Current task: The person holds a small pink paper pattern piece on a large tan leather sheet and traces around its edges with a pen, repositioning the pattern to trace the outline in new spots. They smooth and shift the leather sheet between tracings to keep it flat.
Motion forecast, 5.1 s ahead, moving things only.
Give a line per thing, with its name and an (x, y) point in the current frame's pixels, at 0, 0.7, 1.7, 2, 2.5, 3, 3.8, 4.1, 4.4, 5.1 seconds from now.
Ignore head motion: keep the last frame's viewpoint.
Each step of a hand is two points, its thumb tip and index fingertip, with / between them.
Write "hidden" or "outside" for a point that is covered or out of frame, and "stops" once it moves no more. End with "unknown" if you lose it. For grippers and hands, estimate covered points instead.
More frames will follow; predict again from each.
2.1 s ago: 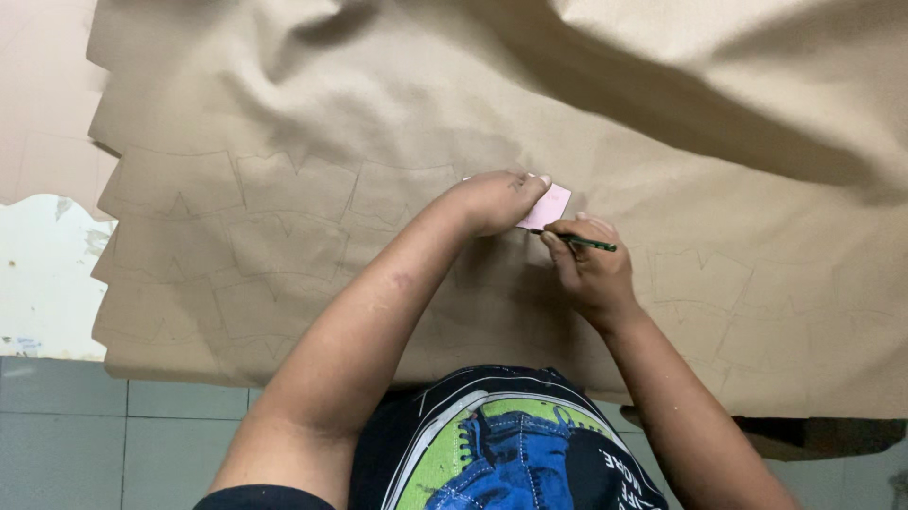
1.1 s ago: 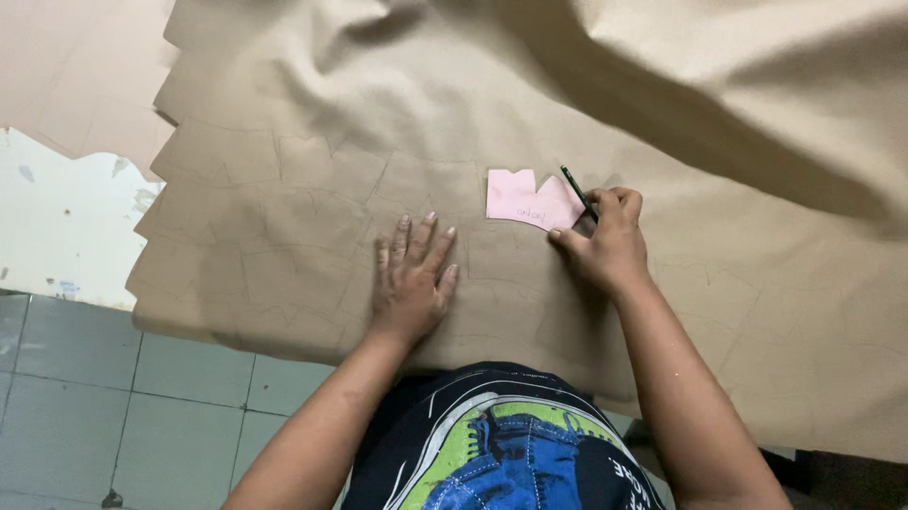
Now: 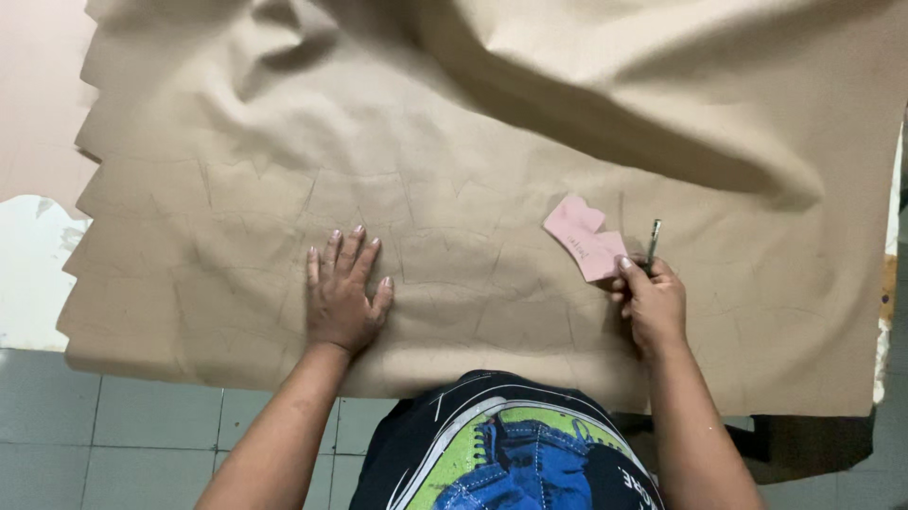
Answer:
pink paper pattern piece: (586, 239) (547, 222) (538, 224) (538, 223) (535, 224) (528, 220) (511, 220) (514, 219) (539, 220) (560, 224)
dark green pen: (653, 246) (624, 215) (599, 212) (598, 215) (593, 216) (586, 179) (530, 168) (555, 181) (615, 190) (638, 254)
left hand: (388, 281)/(374, 239) (492, 251)/(483, 221) (492, 242)/(490, 234) (491, 242)/(489, 233) (490, 245)/(492, 237) (545, 276)/(552, 242) (546, 281)/(551, 251) (546, 276)/(554, 246) (545, 273)/(554, 243) (559, 224)/(544, 238)
right hand: (623, 258)/(621, 259) (590, 233)/(595, 232) (581, 239)/(589, 246) (580, 237)/(588, 246) (577, 238)/(588, 247) (563, 199)/(559, 195) (509, 178)/(514, 179) (530, 187)/(532, 190) (589, 189)/(590, 191) (611, 249)/(609, 249)

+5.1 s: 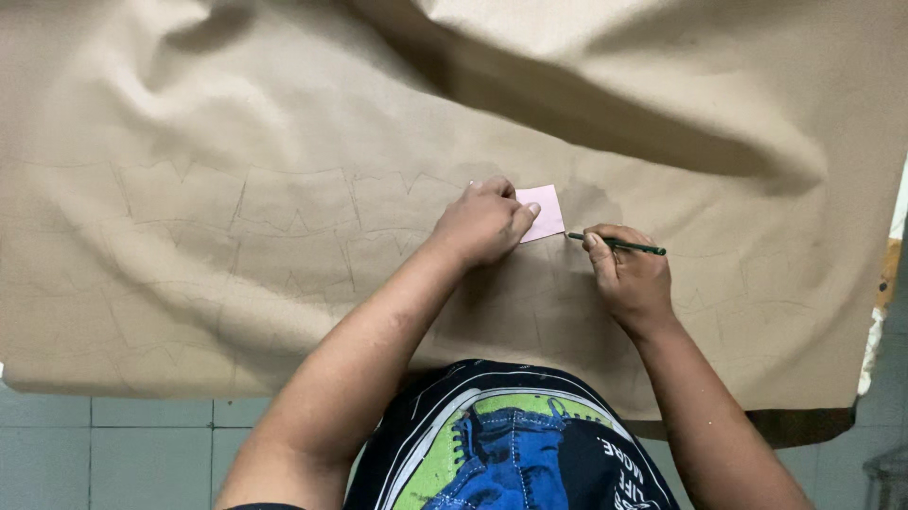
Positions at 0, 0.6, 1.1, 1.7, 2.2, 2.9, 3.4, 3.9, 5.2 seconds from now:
pink paper pattern piece: (536, 210) (539, 211) (539, 206) (537, 205) (531, 205) (511, 195) (505, 183) (497, 186) (594, 212)
dark green pen: (619, 244) (562, 252) (547, 251) (526, 240) (547, 235) (554, 176) (523, 188) (512, 199) (668, 187)
left hand: (534, 211)/(520, 224) (530, 184)/(509, 201) (532, 178)/(512, 215) (527, 178)/(513, 212) (509, 190)/(507, 209) (493, 339)/(504, 307) (462, 321)/(460, 294) (451, 323)/(447, 293) (542, 220)/(535, 186)
right hand: (589, 239)/(588, 237) (536, 249)/(538, 243) (522, 245)/(525, 238) (496, 242)/(497, 231) (515, 241)/(514, 233) (548, 223)/(562, 165) (535, 225)/(543, 175) (526, 229)/(539, 181) (634, 212)/(641, 189)

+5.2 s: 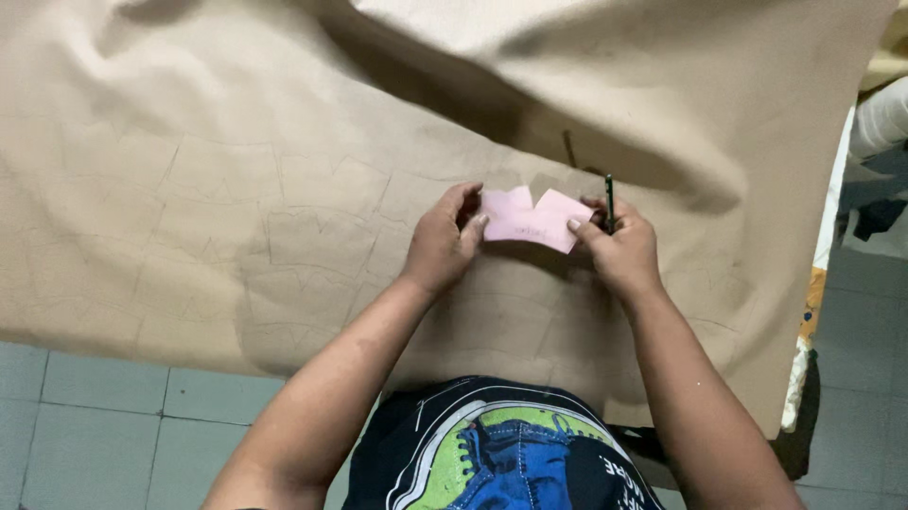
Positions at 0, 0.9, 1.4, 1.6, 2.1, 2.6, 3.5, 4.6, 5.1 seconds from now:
pink paper pattern piece: (535, 221) (530, 221) (529, 223) (530, 224) (530, 222) (494, 210) (512, 215) (527, 221) (531, 221)
dark green pen: (610, 204) (590, 203) (582, 207) (582, 208) (569, 210) (514, 204) (544, 175) (583, 185) (612, 201)
left hand: (481, 223)/(478, 190) (463, 227)/(480, 202) (462, 226)/(480, 208) (465, 225)/(481, 208) (510, 243)/(517, 232) (537, 290)/(538, 250) (543, 277)/(544, 237) (541, 281)/(547, 239) (544, 286)/(548, 234)
right hand: (576, 226)/(586, 205) (568, 222)/(578, 208) (568, 226)/(578, 216) (567, 226)/(578, 217) (564, 228)/(579, 212) (494, 217)/(498, 213) (520, 184)/(522, 181) (556, 189)/(561, 188) (585, 199)/(587, 199)

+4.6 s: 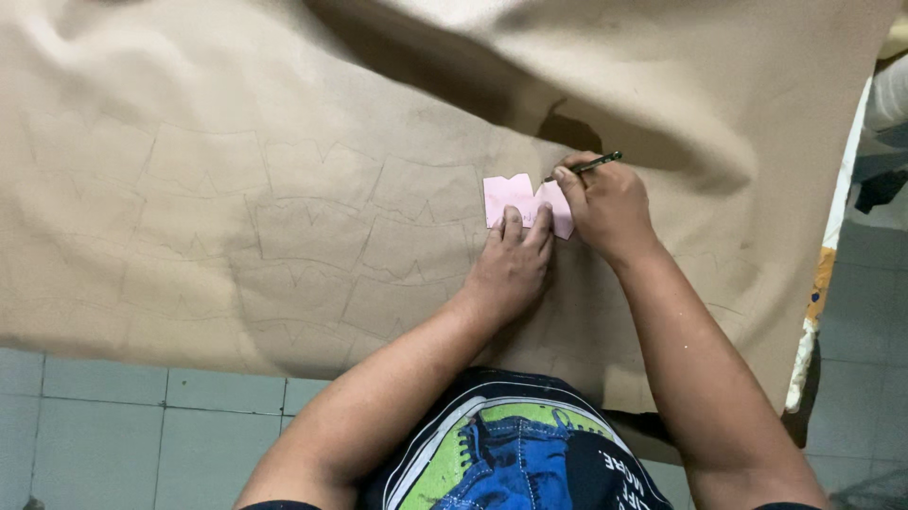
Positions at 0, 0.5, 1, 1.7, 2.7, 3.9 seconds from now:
pink paper pattern piece: (528, 204) (531, 205) (551, 202) (559, 205) (607, 216) (612, 215)
dark green pen: (586, 166) (616, 182) (621, 245) (539, 249) (687, 209) (681, 211)
left hand: (543, 266)/(548, 222) (546, 272)/(549, 218) (560, 211)/(547, 223) (553, 167)/(541, 203) (563, 250)/(571, 228) (558, 237)/(556, 226)
right hand: (558, 171)/(563, 169) (588, 181)/(590, 180) (593, 238)/(598, 234) (511, 244)/(514, 235) (645, 232)/(657, 222) (650, 234)/(660, 224)

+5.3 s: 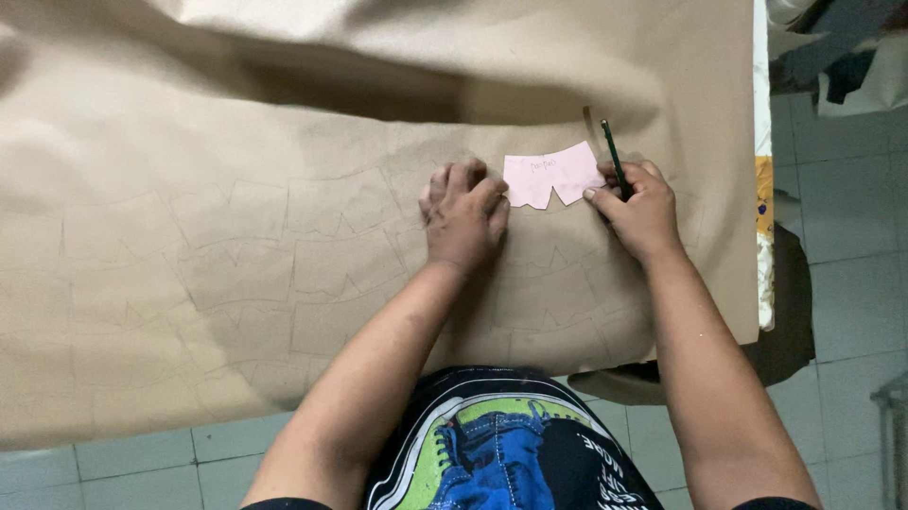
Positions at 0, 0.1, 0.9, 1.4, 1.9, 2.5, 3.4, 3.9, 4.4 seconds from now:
pink paper pattern piece: (552, 176) (554, 176) (585, 162) (524, 178) (555, 173) (574, 173) stops
dark green pen: (616, 159) (614, 159) (522, 167) (549, 130) (632, 124) (655, 188) (603, 202) (595, 218) (558, 215)
left hand: (504, 211)/(505, 198) (519, 213)/(526, 202) (559, 245)/(576, 217) (560, 231)/(557, 205) (551, 221)/(557, 189) (565, 191)/(559, 198) (562, 162)/(554, 197) (562, 154)/(552, 183) (561, 153)/(550, 187)
right hand: (590, 193)/(602, 171) (591, 192)/(604, 171) (501, 186)/(508, 182) (522, 142)/(524, 144) (605, 128)/(608, 127) (623, 185)/(624, 186) (571, 200)/(574, 192) (564, 216)/(565, 211) (524, 214)/(528, 208)

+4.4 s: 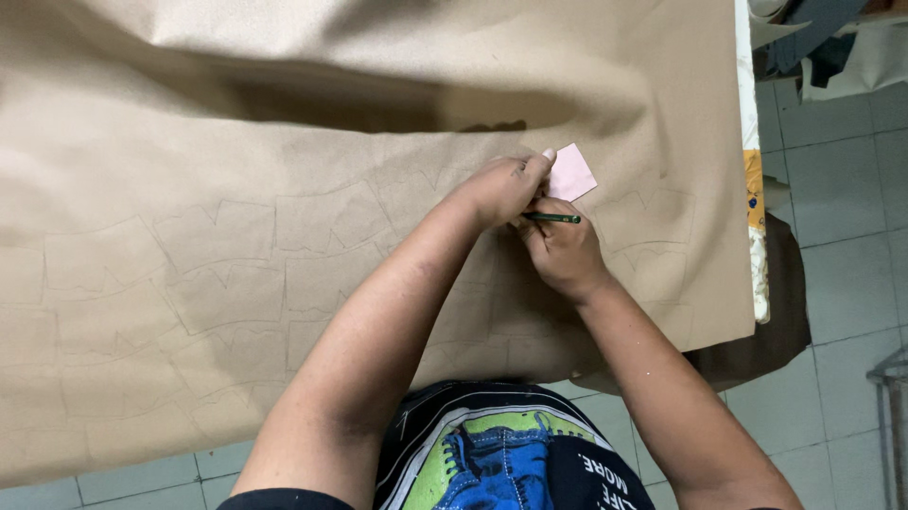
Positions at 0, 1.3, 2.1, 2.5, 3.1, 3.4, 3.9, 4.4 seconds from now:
pink paper pattern piece: (569, 174) (692, 163) (615, 150) (605, 155) stops
dark green pen: (550, 217) (757, 170) (680, 103) (657, 110) (654, 111) (646, 113) (639, 117) (665, 95)
left hand: (550, 154)/(541, 188) (520, 254)/(528, 201) (551, 181)/(557, 156) (539, 186)/(551, 159) (537, 185)/(556, 157) (541, 188)/(555, 158) (563, 184)/(553, 156) (630, 196)/(620, 169)
right hand: (516, 218)/(520, 212) (717, 183)/(731, 190) (659, 143)/(656, 126) (648, 142)/(646, 119) (646, 146)/(653, 134) (645, 145)/(654, 132) (643, 146)/(656, 134) (662, 119)/(660, 108)

